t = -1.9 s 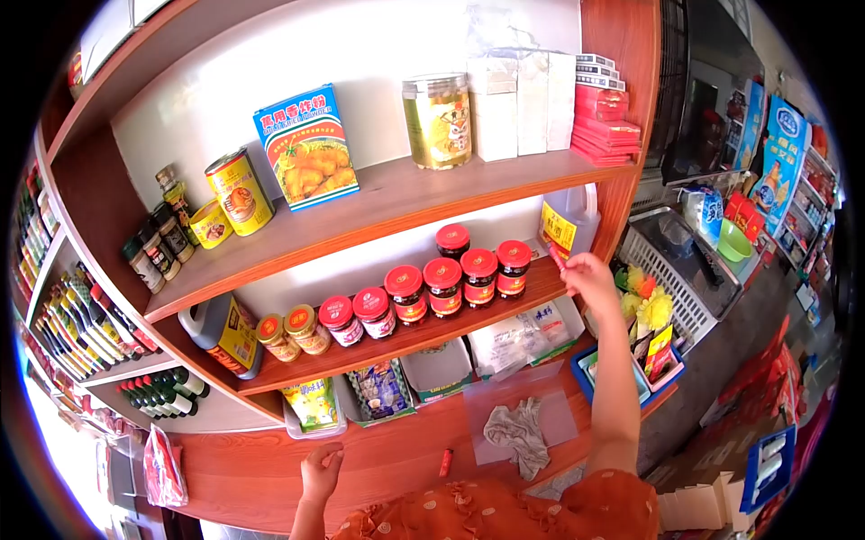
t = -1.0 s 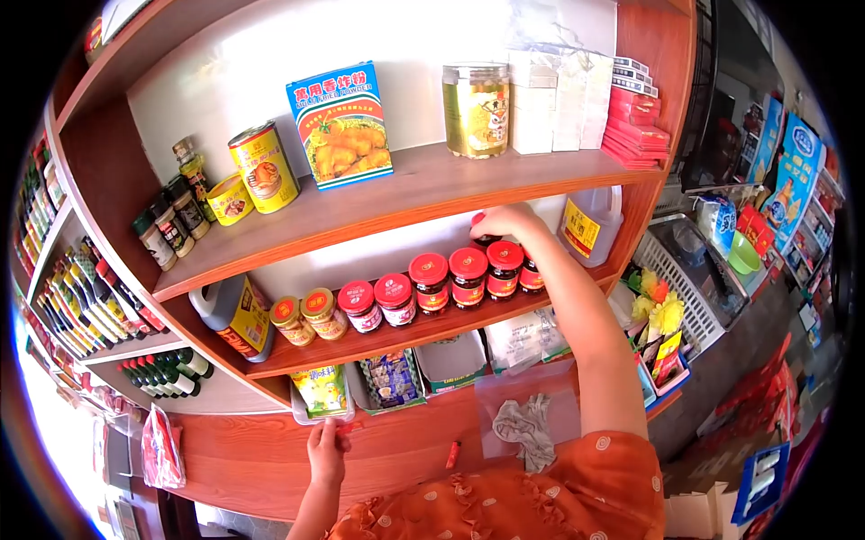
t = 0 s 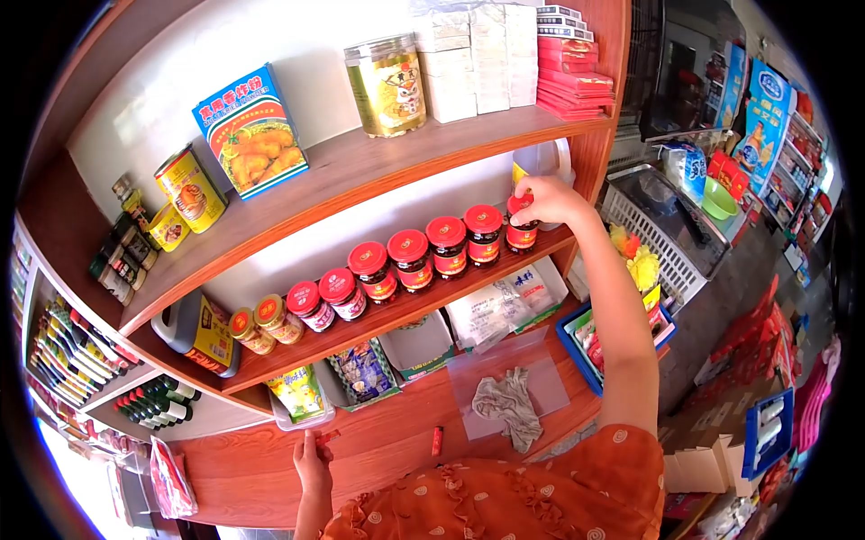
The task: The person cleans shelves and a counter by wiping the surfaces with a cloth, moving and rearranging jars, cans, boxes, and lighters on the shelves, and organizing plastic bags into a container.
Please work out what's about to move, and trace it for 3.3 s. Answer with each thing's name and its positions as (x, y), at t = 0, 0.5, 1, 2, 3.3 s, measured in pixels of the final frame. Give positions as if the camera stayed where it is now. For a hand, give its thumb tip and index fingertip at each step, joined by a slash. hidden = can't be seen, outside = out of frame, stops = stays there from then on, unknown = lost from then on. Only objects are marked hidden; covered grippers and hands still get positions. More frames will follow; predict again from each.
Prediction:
red lighter: (327, 437) (328, 446) (331, 444) (324, 471) (358, 468)
grey wiping cloth: (508, 406) (508, 406) (521, 360) (423, 415) (330, 450)
left hand: (305, 431)/(317, 436) (307, 441)/(320, 445) (311, 437)/(322, 441) (306, 470)/(318, 471) (344, 466)/(351, 458)
right hand: (516, 222)/(521, 197) (531, 265)/(539, 266) (532, 345)/(532, 336) (408, 394)/(404, 386) (351, 483)/(359, 477)

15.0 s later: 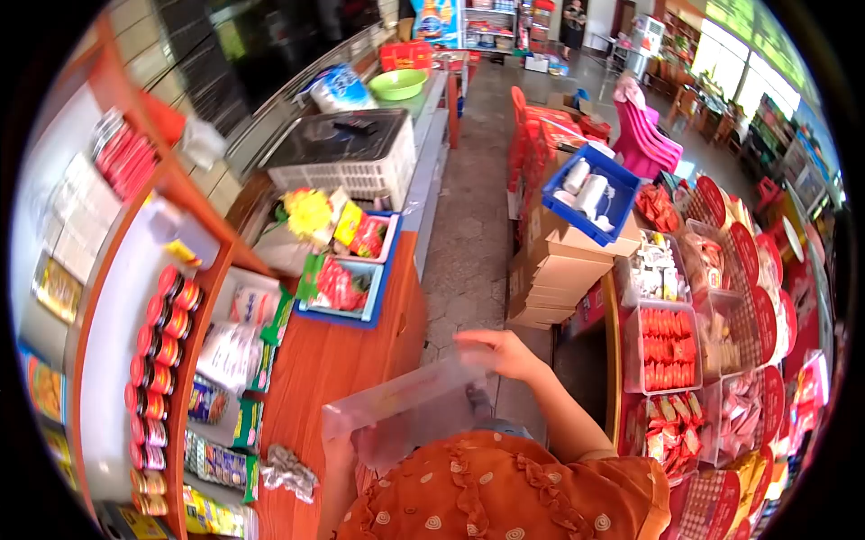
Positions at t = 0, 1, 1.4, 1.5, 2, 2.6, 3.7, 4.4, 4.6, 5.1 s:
grey wiping cloth: (288, 472) (288, 472) (288, 472) (288, 472) (288, 472) (282, 472) (345, 435) (411, 261) (406, 270) (332, 376)
clear plastic lid: (406, 412) (593, 193) stops
left hand: (346, 413)/(356, 407) (412, 315)/(412, 311) (405, 339)/(406, 333) (398, 352)/(401, 346) (346, 460)/(349, 453) outside/(334, 536) (323, 468)/(327, 463) (343, 376)/(348, 377) (339, 388)/(345, 389) (315, 470)/(319, 467)
right hand: (470, 353)/(463, 342) (611, 221)/(625, 213) (615, 233)/(636, 220) (609, 234)/(629, 219) (494, 296)/(491, 280) (303, 489)/(287, 483) (367, 443)/(359, 441) (419, 251)/(409, 251) (417, 268)/(408, 267) (338, 389)/(330, 381)

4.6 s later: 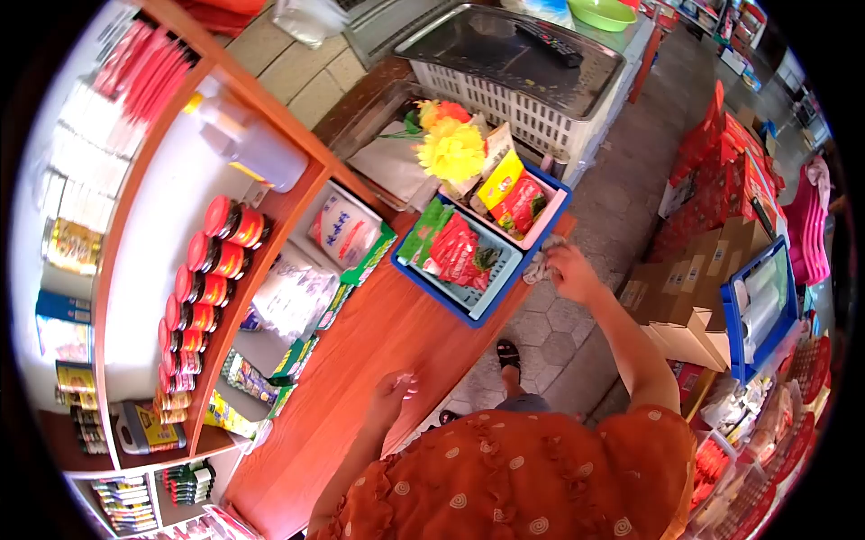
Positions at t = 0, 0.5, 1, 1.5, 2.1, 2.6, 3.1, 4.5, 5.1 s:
grey wiping cloth: (543, 262) (383, 362) (320, 383) (373, 411) (298, 431) (365, 326) (282, 434) (291, 443) (246, 426)
clear tub of yellow seasoning packets: (235, 418) (235, 418) (235, 418) (235, 418) (235, 418) (235, 418) (235, 418) (259, 486) (268, 513)
left hand: (405, 377)/(411, 374) (344, 435)/(349, 429) (324, 496)/(328, 491) (326, 487)/(330, 482) (336, 506)/(338, 500) (327, 522)/(330, 516) outside (283, 517)/(283, 501) (303, 535)/(300, 523)
right hand: (557, 275)/(548, 269) (404, 370)/(399, 358) (325, 396)/(317, 379) (411, 412)/(395, 396) (325, 439)/(306, 434) (381, 320)/(367, 305) (288, 427)/(281, 417) (320, 442)/(306, 430) (256, 419)/(255, 415)

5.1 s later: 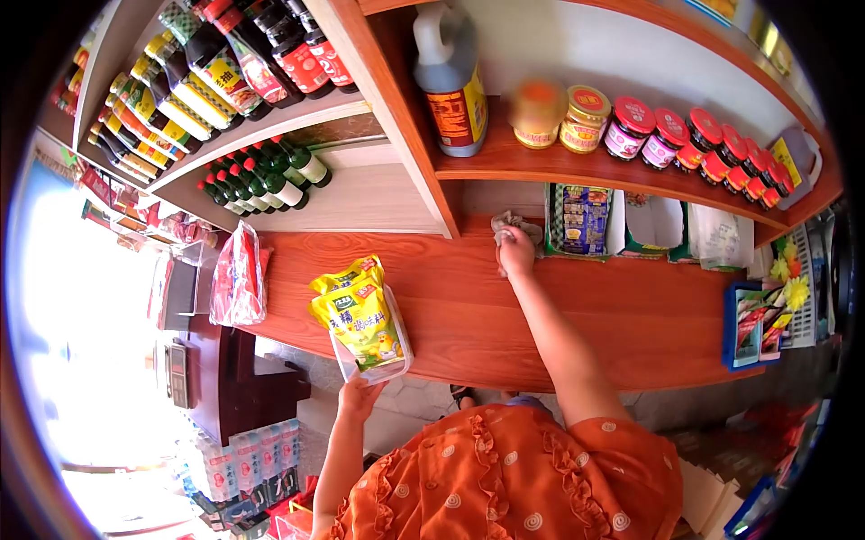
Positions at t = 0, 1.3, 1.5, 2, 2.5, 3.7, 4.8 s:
grey wiping cloth: (516, 231) (484, 249) (485, 261) (538, 299) (612, 339) (618, 341) (599, 351)
clear tub of yellow seasoning packets: (364, 323) (361, 323) (361, 323) (406, 323) (494, 247) (506, 211) (506, 211)
left hand: (365, 380)/(369, 361) (365, 380)/(368, 364) (366, 381)/(369, 363) (390, 386)/(399, 367) (468, 304)/(480, 297) (561, 249)/(565, 247) (436, 342)/(438, 339)
right hand: (504, 231)/(501, 226) (476, 274)/(465, 258) (491, 276)/(478, 266) (538, 322)/(528, 310) (604, 363)/(603, 347) (605, 363)/(608, 347) (602, 366)/(597, 359)

